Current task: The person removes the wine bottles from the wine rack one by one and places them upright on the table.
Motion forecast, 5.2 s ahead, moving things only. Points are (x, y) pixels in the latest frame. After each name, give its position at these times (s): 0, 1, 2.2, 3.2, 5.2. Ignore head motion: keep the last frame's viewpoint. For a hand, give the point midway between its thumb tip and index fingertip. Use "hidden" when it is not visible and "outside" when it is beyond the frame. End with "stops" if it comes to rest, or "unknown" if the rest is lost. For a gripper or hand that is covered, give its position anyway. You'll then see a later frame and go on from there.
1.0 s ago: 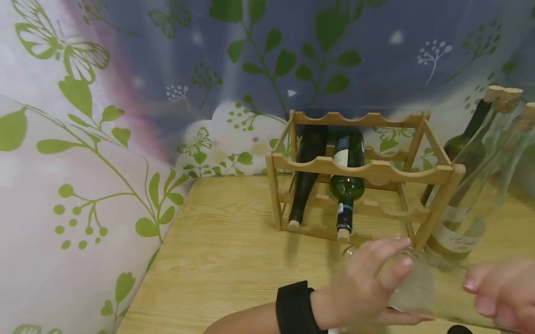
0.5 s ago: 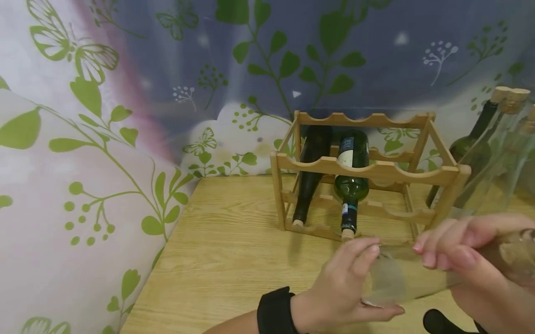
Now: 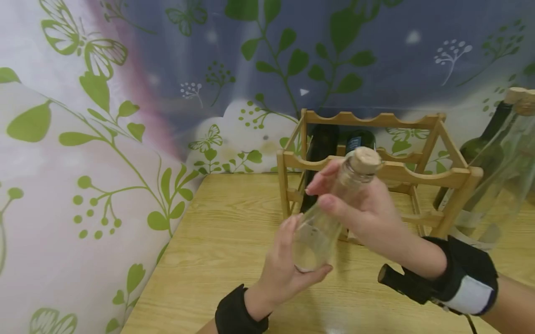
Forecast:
clear glass bottle with cork: (326, 221) (243, 167) stops
left hand: (311, 237) (246, 171) (251, 162) (305, 160) (307, 161)

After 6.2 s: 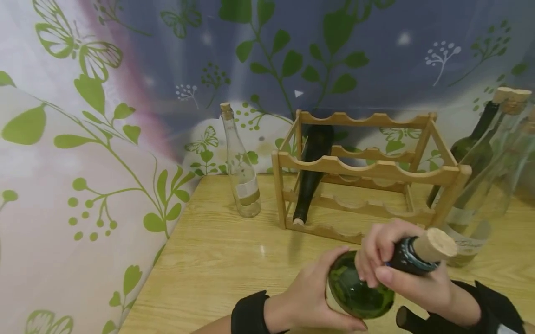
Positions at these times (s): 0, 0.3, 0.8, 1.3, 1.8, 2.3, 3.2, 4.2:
green wine bottle with white label: (364, 282) (302, 258) (251, 234) (243, 201) (243, 185) (245, 182) stops
left hand: (350, 280) (301, 252) (252, 225) (242, 192) (243, 180) (245, 181) (296, 153) (296, 158)
right hand: (366, 253) (296, 218) (230, 189) (226, 153) (231, 146) (241, 154) (300, 197) (293, 208)

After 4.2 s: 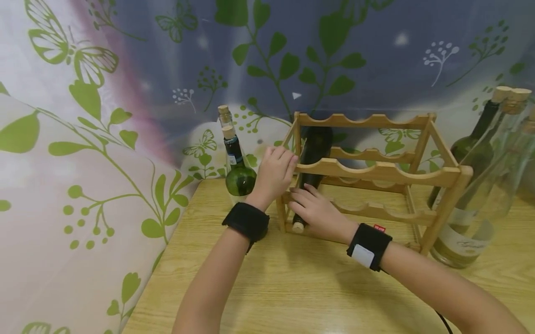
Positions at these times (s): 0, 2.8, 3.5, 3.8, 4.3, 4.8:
dark slender wine bottle: (312, 171) (359, 268) (284, 241) (262, 229) (245, 206) (244, 191)
left hand: (295, 160) (349, 266) (286, 232) (265, 220) (246, 197) (245, 183)
right hand: (293, 211) (372, 254) (267, 195) (237, 183) (229, 157) (232, 148)

